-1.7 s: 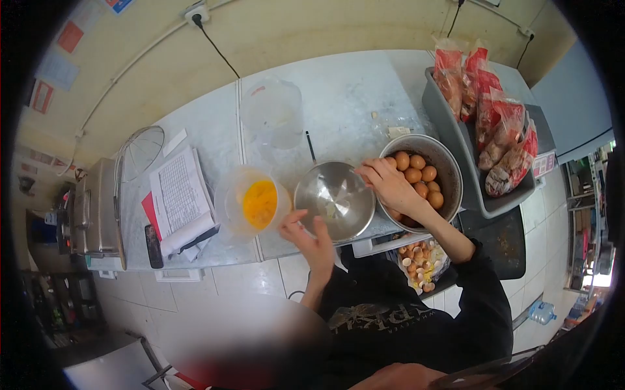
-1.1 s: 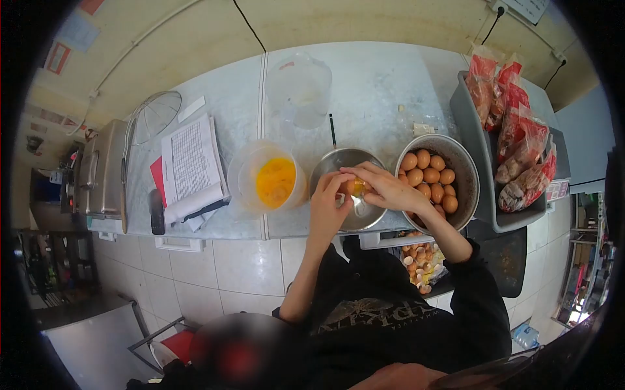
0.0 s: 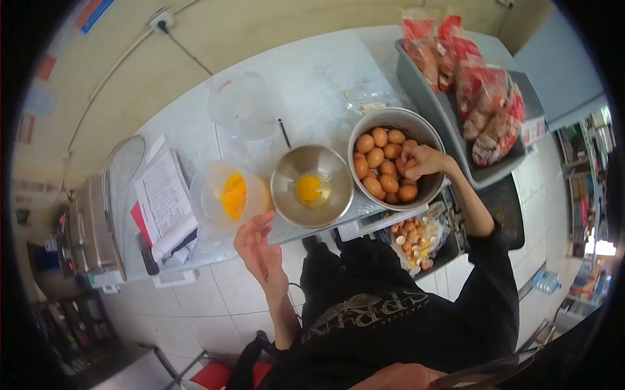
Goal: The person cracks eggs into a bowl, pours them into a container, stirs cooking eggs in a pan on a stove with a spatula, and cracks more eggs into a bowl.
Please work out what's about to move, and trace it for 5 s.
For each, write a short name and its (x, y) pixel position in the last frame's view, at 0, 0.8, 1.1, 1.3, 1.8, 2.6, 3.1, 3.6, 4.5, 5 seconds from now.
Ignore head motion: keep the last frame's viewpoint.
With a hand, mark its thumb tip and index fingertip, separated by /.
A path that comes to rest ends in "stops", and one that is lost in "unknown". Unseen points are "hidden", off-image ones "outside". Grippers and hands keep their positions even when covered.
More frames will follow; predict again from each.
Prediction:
brown egg: (411, 162) (313, 177) (307, 191) (299, 195) (440, 225) hidden hidden hidden hidden hidden
brown egg: hidden hidden hidden hidden hidden (340, 161) (311, 183) (379, 202) hidden hidden
brown egg: hidden hidden hidden hidden hidden hidden hidden hidden (371, 181) (339, 165)
left hand: (277, 248)/(242, 220) (319, 193)/(307, 171) (312, 205)/(301, 186) (303, 204)/(296, 187) (289, 221)/(266, 202) (301, 200)/(297, 194) (312, 198)/(304, 178) (332, 220)/(318, 190) (266, 232)/(253, 228) (308, 193)/(302, 179)
right hand: (410, 177)/(406, 162) (321, 189)/(305, 168) (318, 200)/(298, 178) (318, 195)/(295, 179) (436, 230)/(436, 195) (341, 174)/(333, 159) (320, 193)/(301, 171) (379, 231)/(372, 184) (376, 196)/(361, 179) (344, 178)/(331, 160)

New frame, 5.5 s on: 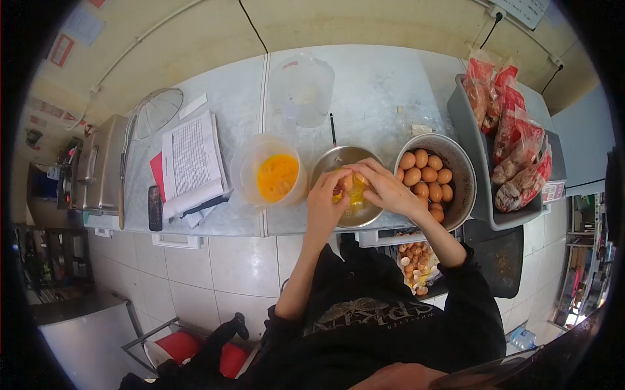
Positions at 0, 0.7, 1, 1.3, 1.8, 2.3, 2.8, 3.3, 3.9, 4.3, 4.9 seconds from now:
brown egg: (351, 181) (475, 231) hidden hidden hidden hidden hidden hidden hidden hidden hidden
brown egg: hidden (426, 203) (424, 204) (426, 178) (380, 180) (359, 190) (365, 194) hidden hidden hidden hidden
brown egg: hidden hidden hidden hidden hidden hidden hidden (425, 192) (400, 169) (371, 179) (347, 185)
left hand: (349, 195)/(351, 173) (331, 203)/(323, 185) (339, 208)/(330, 191) (313, 218)/(303, 205) (372, 193)/(369, 170) (361, 201)/(355, 179) (357, 212)/(361, 185) (358, 213)/(343, 183) (333, 204)/(332, 193) (375, 194)/(370, 167) (348, 197)/(345, 175)
right hand: (365, 191)/(351, 166) (476, 240)/(468, 217) (422, 214)/(426, 198) (427, 183)/(418, 166) (377, 185)/(372, 162) (363, 201)/(351, 175) (366, 207)/(364, 175) (427, 203)/(429, 184) (395, 183)/(400, 164) (376, 176)/(369, 167) (364, 186)/(348, 168)

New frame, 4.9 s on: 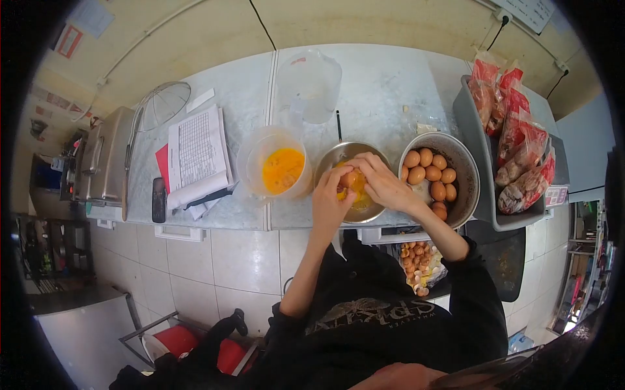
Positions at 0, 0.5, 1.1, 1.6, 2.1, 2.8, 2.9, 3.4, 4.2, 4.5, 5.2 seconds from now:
brown egg: (352, 179) (465, 245) hidden hidden hidden hidden hidden hidden hidden hidden hidden
brown egg: hidden hidden (428, 182) (385, 169) (354, 175) (463, 245) hidden hidden hidden hidden hidden
brown egg: (416, 175) (416, 175) (416, 175) (416, 175) (416, 175) (416, 175) (416, 175) (416, 175) (418, 178) (414, 149) (391, 158)
left hand: (353, 191)/(350, 170) (353, 217)/(342, 177) (334, 213)/(323, 187) (377, 188)/(377, 163) (354, 188)/(352, 163) (346, 205)/(322, 164) (354, 209)/(328, 167) (302, 218)/(268, 191) (292, 221)/(264, 198) (309, 207)/(287, 185) (367, 179)/(362, 156)
right hand: (369, 181)/(354, 163) (466, 271)/(464, 230) (431, 194)/(425, 178) (384, 175)/(379, 157) (368, 185)/(355, 158) (461, 245)/(464, 214) (444, 212)/(450, 199) (480, 260)/(477, 265) (421, 188)/(416, 177) (415, 154)/(414, 134) (391, 165)/(390, 147)

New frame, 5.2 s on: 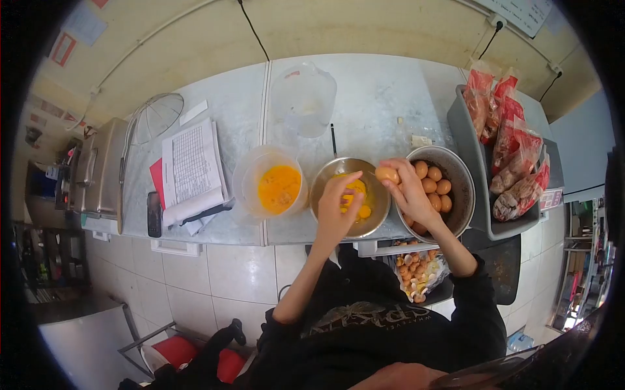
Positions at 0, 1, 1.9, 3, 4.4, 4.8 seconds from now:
brown egg: (387, 175) (353, 194) hidden hidden hidden hidden
brown egg: (434, 202) (434, 202) (431, 201) (359, 193) hidden hidden
left hand: (363, 197)/(358, 175) (344, 208)/(347, 187) (322, 245)/(306, 224) (363, 208)/(355, 185) (354, 219)/(326, 183) (304, 229)/(285, 211)
right hand: (387, 182)/(386, 165) (363, 204)/(352, 179) (430, 206)/(431, 192) (369, 204)/(359, 180) (465, 235)/(470, 222) (428, 186)/(423, 173)

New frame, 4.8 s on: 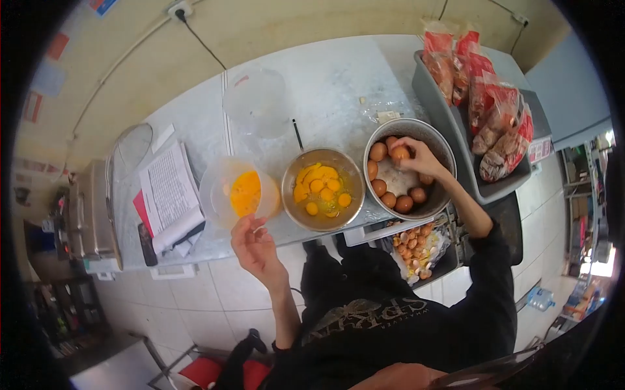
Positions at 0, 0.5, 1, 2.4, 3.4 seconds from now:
steel mixing bowl: (323, 189) (323, 189) (323, 189) (323, 189) (312, 158)
brown egg: (399, 153) (351, 165) (323, 183) hidden hidden
left hand: (268, 233)/(245, 219) (315, 191)/(307, 174) (328, 196)/(319, 173) (233, 275)/(194, 259) (129, 262)/(121, 264)
right hand: (401, 161)/(394, 149) (351, 178)/(342, 162) (332, 193)/(316, 168) (386, 245)/(388, 236) (367, 194)/(361, 189)

